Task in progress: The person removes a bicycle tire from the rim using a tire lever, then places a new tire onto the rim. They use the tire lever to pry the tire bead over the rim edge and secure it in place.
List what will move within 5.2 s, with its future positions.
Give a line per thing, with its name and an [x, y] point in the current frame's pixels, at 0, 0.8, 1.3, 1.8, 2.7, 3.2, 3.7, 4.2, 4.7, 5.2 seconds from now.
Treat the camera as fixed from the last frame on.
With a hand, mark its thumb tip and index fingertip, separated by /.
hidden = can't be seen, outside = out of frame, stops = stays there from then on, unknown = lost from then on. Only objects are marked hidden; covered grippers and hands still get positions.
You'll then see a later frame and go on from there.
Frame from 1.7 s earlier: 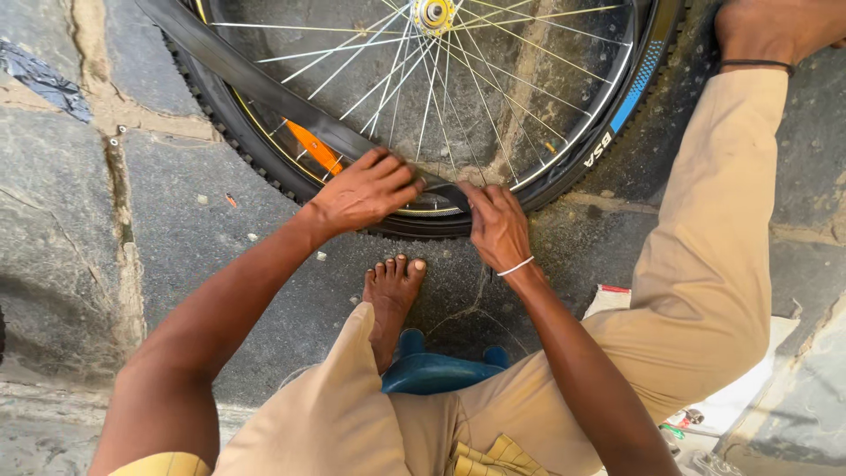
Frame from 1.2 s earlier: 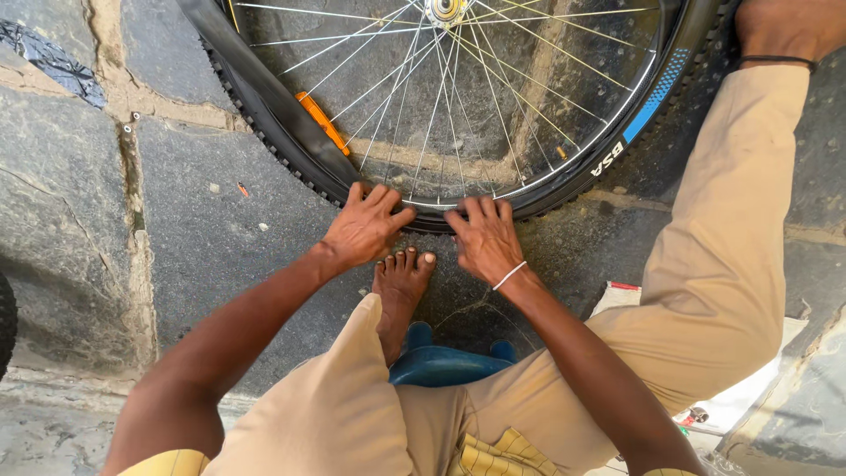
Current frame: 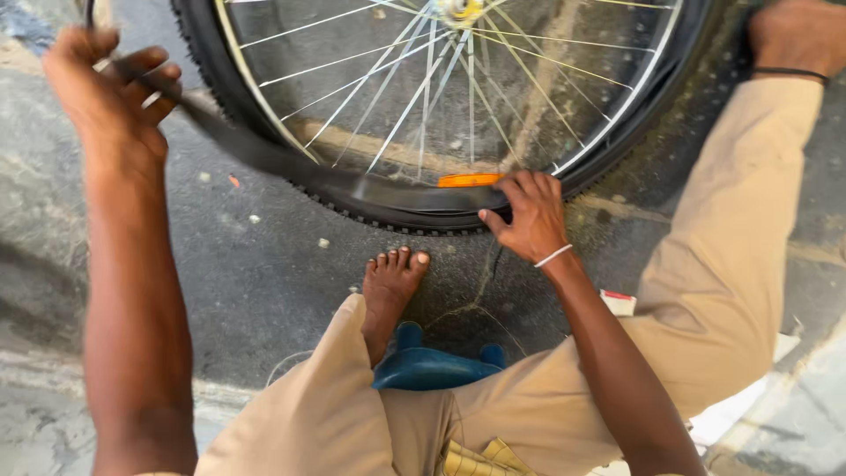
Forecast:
bicycle wheel with black BSA tire: [457, 11] [468, 15] [469, 9] [454, 13] outside [467, 6] [476, 3] [473, 10] stops
black rubber inner tube: [284, 161] [345, 66] [337, 73] [283, 102] [306, 216] [324, 207] [347, 135] [295, 125] [296, 128] [312, 156]
left hand: [102, 39]/[117, 41] [433, 182]/[464, 172] [422, 192]/[432, 185] [414, 240]/[423, 205] [286, 76]/[249, 55] [325, 88]/[291, 62] [309, 69]/[318, 35] [399, 223]/[414, 201] [406, 245]/[408, 218] [410, 217]/[431, 195]
right hand: [483, 217]/[499, 188] [467, 222]/[483, 184] [468, 221]/[482, 186] [478, 243]/[472, 207] [472, 210]/[485, 191] [488, 195]/[497, 186] [486, 186]/[490, 171] [482, 226]/[481, 202] [487, 241]/[489, 221] [474, 239]/[483, 212]

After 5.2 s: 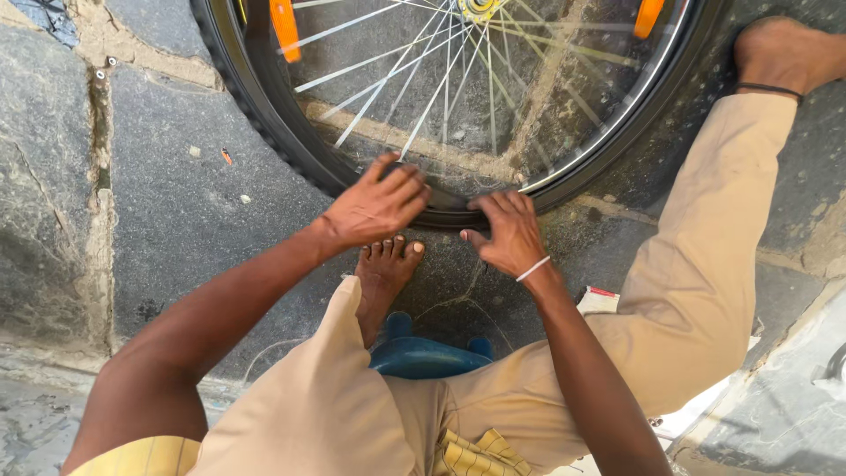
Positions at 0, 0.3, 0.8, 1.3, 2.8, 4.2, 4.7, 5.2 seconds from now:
black rubber inner tube: [311, 139] [290, 117] [275, 89] [315, 131] [431, 201] hidden hidden hidden
left hand: [408, 206]/[431, 184] [398, 213]/[405, 201] [409, 234]/[410, 220] [409, 208]/[419, 183] [390, 245]/[408, 181] [388, 193]/[388, 183] [381, 191]/[383, 181] [397, 196]/[398, 184]
right hand: [469, 232]/[479, 205] [470, 242]/[478, 212] [468, 238]/[469, 218] [468, 194]/[473, 189] [459, 249]/[468, 205] [508, 220]/[504, 195] [443, 237]/[434, 214] [459, 238]/[448, 214]

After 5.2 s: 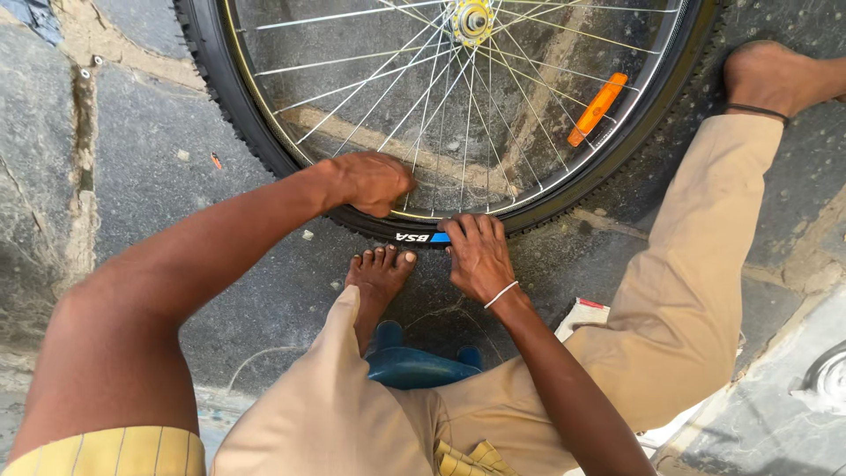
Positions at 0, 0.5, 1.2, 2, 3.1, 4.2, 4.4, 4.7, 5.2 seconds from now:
bicycle wheel with black BSA tire: [472, 22] [469, 23] outside outside [561, 128] [580, 233] [679, 451] [772, 305] outside
left hand: [393, 205]/[394, 193] [254, 59]/[207, 24] outside unknown
right hand: [455, 249]/[444, 224] [464, 263]/[467, 228] [644, 371]/[718, 351] unknown

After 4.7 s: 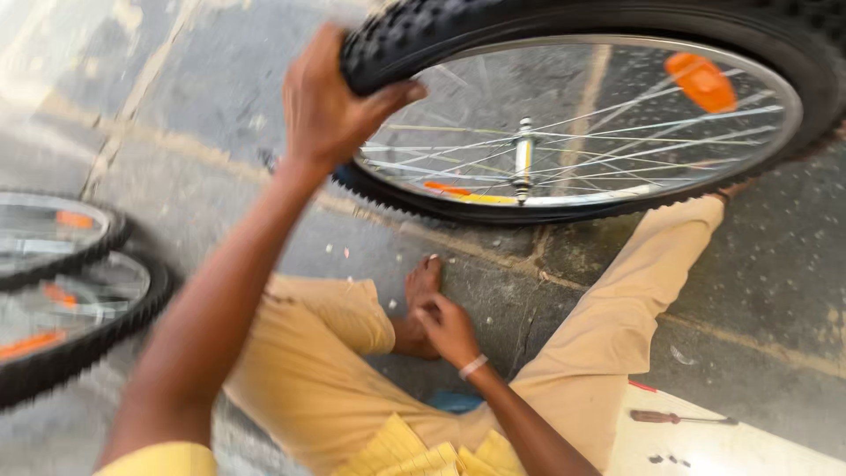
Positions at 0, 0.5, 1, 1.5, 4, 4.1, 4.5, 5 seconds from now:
bicycle wheel with black BSA tire: [549, 132] [565, 126] [525, 149] [530, 149] hidden [539, 157] [565, 155] [560, 142]
screwdriver with reddish-brown handle: [679, 418] [679, 418] [679, 418] [679, 418] [695, 420] [725, 403] [441, 235] [400, 195]
left hand: [442, 79]/[371, 37] [435, 123]/[354, 31] [466, 112]/[445, 69] [435, 73]/[413, 61] unknown
right hand: [416, 309]/[418, 301] [466, 317]/[468, 312] [478, 296]/[481, 290] [443, 331]/[443, 322] [684, 404]/[698, 420] [703, 392]/[700, 400] [432, 249]/[435, 258] [382, 206]/[384, 219]

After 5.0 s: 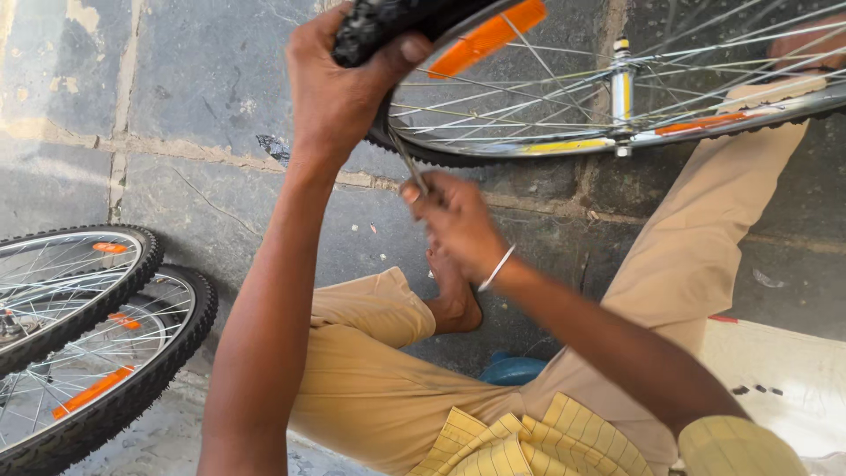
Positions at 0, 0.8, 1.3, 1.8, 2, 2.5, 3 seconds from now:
bicycle wheel with black BSA tire: [619, 69] [652, 71] [662, 68] [689, 51] [711, 45] [665, 58] [694, 33]
screwdriver with reddish-brown handle: [418, 178] [458, 153] [467, 123] [428, 175] [438, 168] [470, 146] [467, 193]
left hand: [425, 49]/[403, 30] [436, 56]/[400, 39] [431, 68]/[404, 41] [485, 21]/[447, 48] [501, 12]/[445, 29] [451, 46]/[419, 41] outside/[481, 3]
right hand: [400, 187]/[406, 199] [449, 176]/[451, 168] [460, 163]/[460, 150] [394, 179]/[384, 188] [332, 112]/[319, 131] [475, 172]/[475, 161] [427, 204]/[420, 213]

